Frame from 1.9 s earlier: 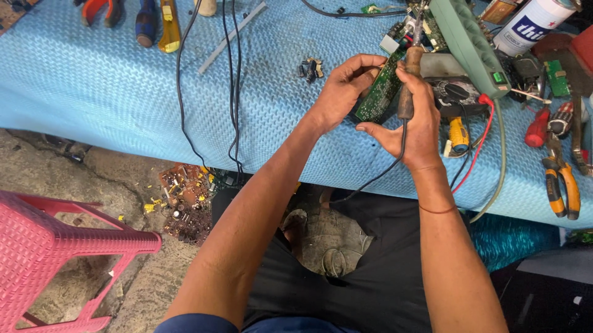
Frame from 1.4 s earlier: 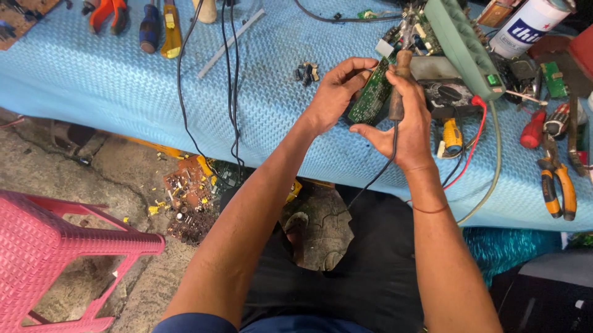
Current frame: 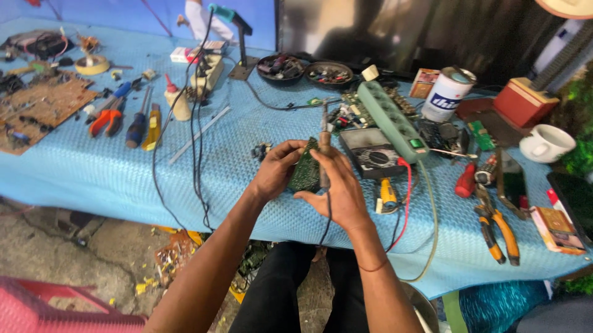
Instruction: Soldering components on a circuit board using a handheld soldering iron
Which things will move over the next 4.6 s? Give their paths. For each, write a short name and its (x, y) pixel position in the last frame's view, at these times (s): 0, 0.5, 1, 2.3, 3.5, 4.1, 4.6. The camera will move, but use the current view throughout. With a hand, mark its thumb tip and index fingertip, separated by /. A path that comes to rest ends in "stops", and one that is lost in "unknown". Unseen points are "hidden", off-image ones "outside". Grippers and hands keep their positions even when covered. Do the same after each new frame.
green and yellow circuit board: (307, 169) (303, 168) (302, 166) (258, 146) (297, 155) stops
wooden-handled soldering iron: (325, 144) (319, 141) (317, 138) (333, 154) (328, 176) (317, 184) (324, 182)
left hand: (306, 148)/(309, 142) (303, 151)/(306, 143) (302, 149)/(305, 142) (248, 133)/(249, 124) (290, 139)/(296, 137) stops
right hand: (294, 194)/(312, 151) (288, 193)/(307, 151) (284, 190)/(304, 149) (334, 171)/(340, 154) (323, 195)/(336, 180) (314, 201)/(323, 188) (320, 203)/(334, 188)

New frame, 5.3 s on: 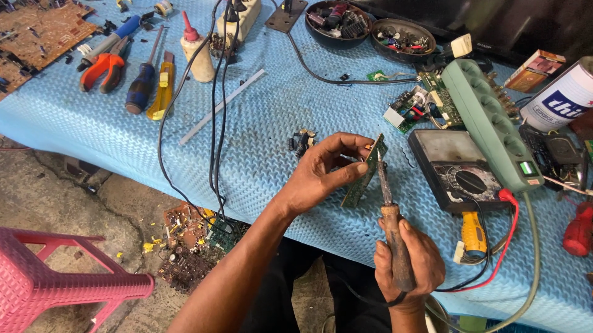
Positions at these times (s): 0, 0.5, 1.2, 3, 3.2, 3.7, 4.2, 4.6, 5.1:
green and yellow circuit board: (364, 172) (372, 174) (378, 175) (374, 177) (375, 179) (381, 191) (375, 181) (377, 179) (366, 172)
wooden-handled soldering iron: (391, 217) (400, 214) (419, 205) (419, 207) (420, 211) (427, 230) (394, 217) (391, 213) (406, 221)
left hand: (365, 167)/(371, 147) (374, 187)/(373, 145) (356, 162)/(360, 147) unknown
right hand: (382, 246)/(406, 228) (356, 241)/(400, 228) (381, 219)/(421, 213) (387, 218)/(419, 212) (385, 220)/(420, 215) (389, 233)/(420, 239) (370, 225)/(387, 225) (366, 223)/(382, 218) (382, 239)/(401, 230)

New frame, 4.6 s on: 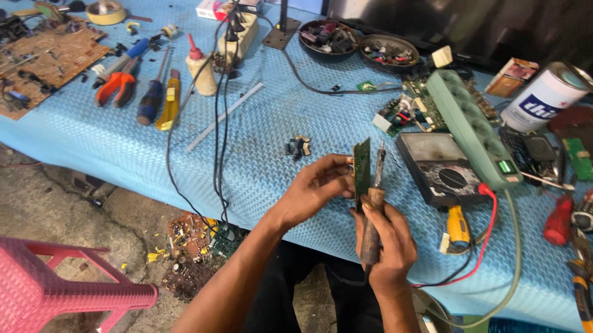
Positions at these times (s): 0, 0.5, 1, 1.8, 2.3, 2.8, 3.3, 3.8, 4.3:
green and yellow circuit board: (362, 173) (354, 168) (353, 168) (352, 164) (372, 200) (381, 225) (386, 218) (356, 164) (354, 160)
wooden-handled soldering iron: (375, 202) (388, 208) (409, 206) (410, 213) (428, 204) (429, 205) (430, 204) (422, 211) (389, 219)
left hand: (353, 180)/(357, 165) (345, 174)/(352, 169) (342, 171)/(354, 164) (342, 177)/(354, 159) (344, 198)/(350, 183) (349, 240)/(360, 235) (353, 228)/(360, 219) (346, 173)/(335, 172) (344, 166)/(334, 168)
right hand: (355, 212)/(367, 206) (368, 225)/(384, 215) (405, 225)/(417, 209) (411, 230)/(425, 217) (417, 228)/(436, 208) (422, 228)/(436, 210) (420, 231)/(437, 209) (417, 228)/(434, 211) (384, 236)/(401, 226)

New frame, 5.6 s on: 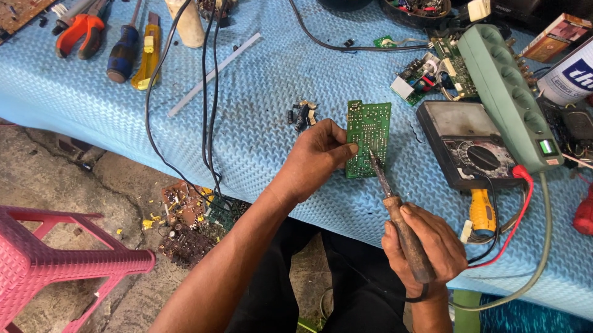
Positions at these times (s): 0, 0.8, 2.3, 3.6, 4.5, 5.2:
left hand: (355, 148)/(343, 147) (355, 149)/(342, 147) (355, 152)/(340, 147) (357, 153)/(343, 146) (357, 151)/(341, 149) (360, 145)/(354, 141)
right hand: (390, 224)/(405, 212) (392, 223)/(405, 211) (393, 223)/(406, 212) (396, 225)/(409, 213) (403, 228)/(419, 216) (402, 229)/(416, 216)

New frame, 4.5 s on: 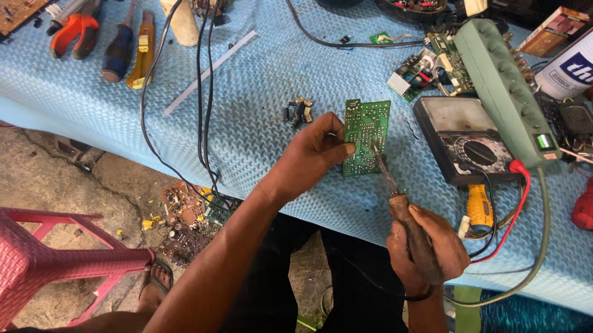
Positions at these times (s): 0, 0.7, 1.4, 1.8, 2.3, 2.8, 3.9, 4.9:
left hand: (353, 148)/(337, 146) (357, 141)/(350, 138) (356, 143)/(350, 138) (356, 143)/(350, 138) (356, 143)/(349, 139) (355, 144)/(350, 139) (354, 143)/(349, 141) (352, 145)/(344, 142)

